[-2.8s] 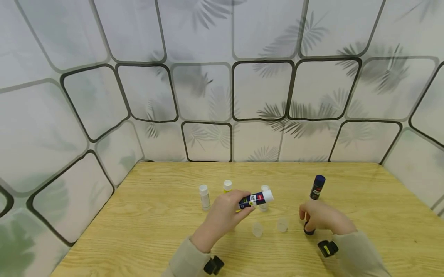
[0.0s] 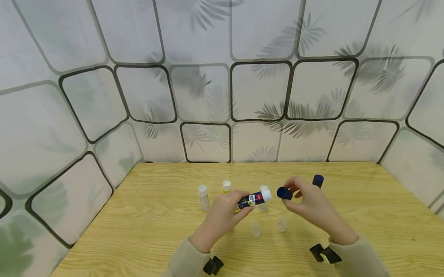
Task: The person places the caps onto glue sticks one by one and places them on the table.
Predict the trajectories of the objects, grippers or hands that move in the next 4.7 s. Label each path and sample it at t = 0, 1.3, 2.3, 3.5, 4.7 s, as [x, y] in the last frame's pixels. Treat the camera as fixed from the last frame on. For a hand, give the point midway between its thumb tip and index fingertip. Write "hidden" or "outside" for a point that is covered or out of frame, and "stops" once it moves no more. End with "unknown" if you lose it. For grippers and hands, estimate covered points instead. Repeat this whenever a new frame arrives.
dark blue glue stick cap: [284, 193] [278, 197] [273, 198] [270, 199] [268, 193]
right hand: [283, 194] [276, 199] [278, 197] [275, 199] [269, 190]

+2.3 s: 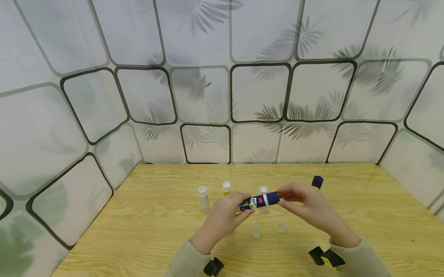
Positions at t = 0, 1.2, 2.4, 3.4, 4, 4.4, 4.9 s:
dark blue glue stick: [256, 202] [255, 202] [256, 201] [256, 200] [260, 197] [279, 185] [290, 184]
dark blue glue stick cap: [273, 199] [269, 200] [267, 193] [264, 187] [270, 182] [288, 174] [299, 172]
right hand: [278, 198] [274, 200] [269, 190] [263, 184] [268, 181] [284, 173] [294, 170]

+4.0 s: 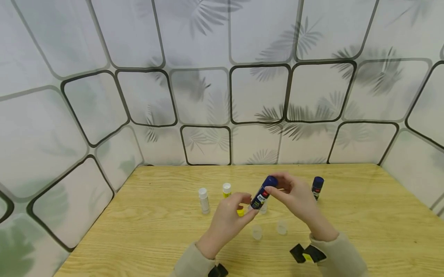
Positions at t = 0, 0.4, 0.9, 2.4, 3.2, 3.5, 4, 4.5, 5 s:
dark blue glue stick: [260, 199] [278, 186] [291, 185] [294, 194] stops
dark blue glue stick cap: [270, 183] [288, 175] [299, 173] [297, 183] stops
left hand: [255, 204] [255, 205] [256, 207] [256, 208] [257, 209] [257, 210] stops
right hand: [267, 182] [284, 174] [294, 171] [294, 181] [294, 180] [294, 180] [298, 175] [295, 172] [281, 178]

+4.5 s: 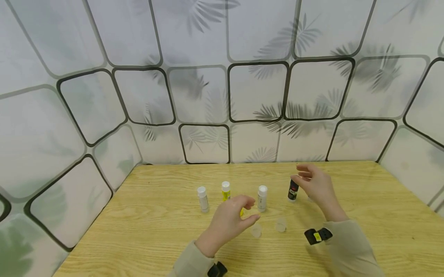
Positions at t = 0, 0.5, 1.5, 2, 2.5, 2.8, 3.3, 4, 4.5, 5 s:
white glue stick: [262, 199] [262, 199] [262, 199] [262, 198] [262, 198] [262, 198] [263, 194] [261, 194] [256, 196] [253, 197]
left hand: [257, 210] [257, 211] [257, 212] [257, 212] [258, 213] [258, 213] [257, 213] [255, 210] [250, 204] [250, 203]
right hand: [294, 171] [280, 177] [263, 188] [261, 191] [261, 192] [261, 192] [264, 187] [263, 187] [259, 189] [256, 191]

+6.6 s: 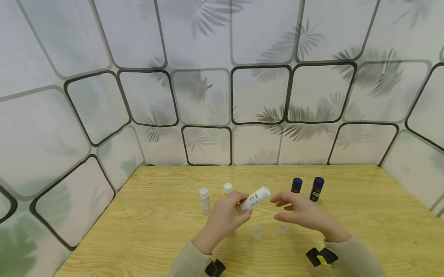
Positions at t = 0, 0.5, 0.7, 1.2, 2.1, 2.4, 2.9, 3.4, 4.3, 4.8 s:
translucent glue stick cap: [282, 228] [282, 228] [282, 228] [283, 227] [281, 222] [281, 211] [280, 200] [279, 196] [282, 196] [280, 199]
right hand: [272, 207] [276, 219] [278, 224] [280, 228] [278, 220] [277, 210] [278, 199] [278, 196] [278, 195] [275, 196]

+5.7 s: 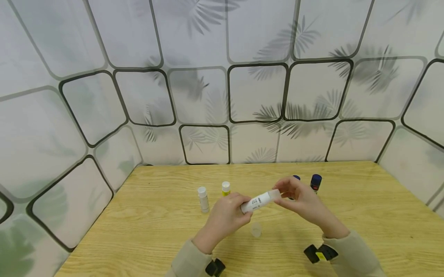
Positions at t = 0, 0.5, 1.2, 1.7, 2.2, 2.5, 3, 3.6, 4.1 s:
translucent glue stick cap: [274, 195] [274, 195] [272, 194] [273, 193] [273, 194] [273, 193] [268, 189] [255, 185] [254, 185]
right hand: [274, 193] [274, 193] [274, 192] [276, 192] [277, 193] [277, 192] [271, 188] [257, 184] [253, 186]

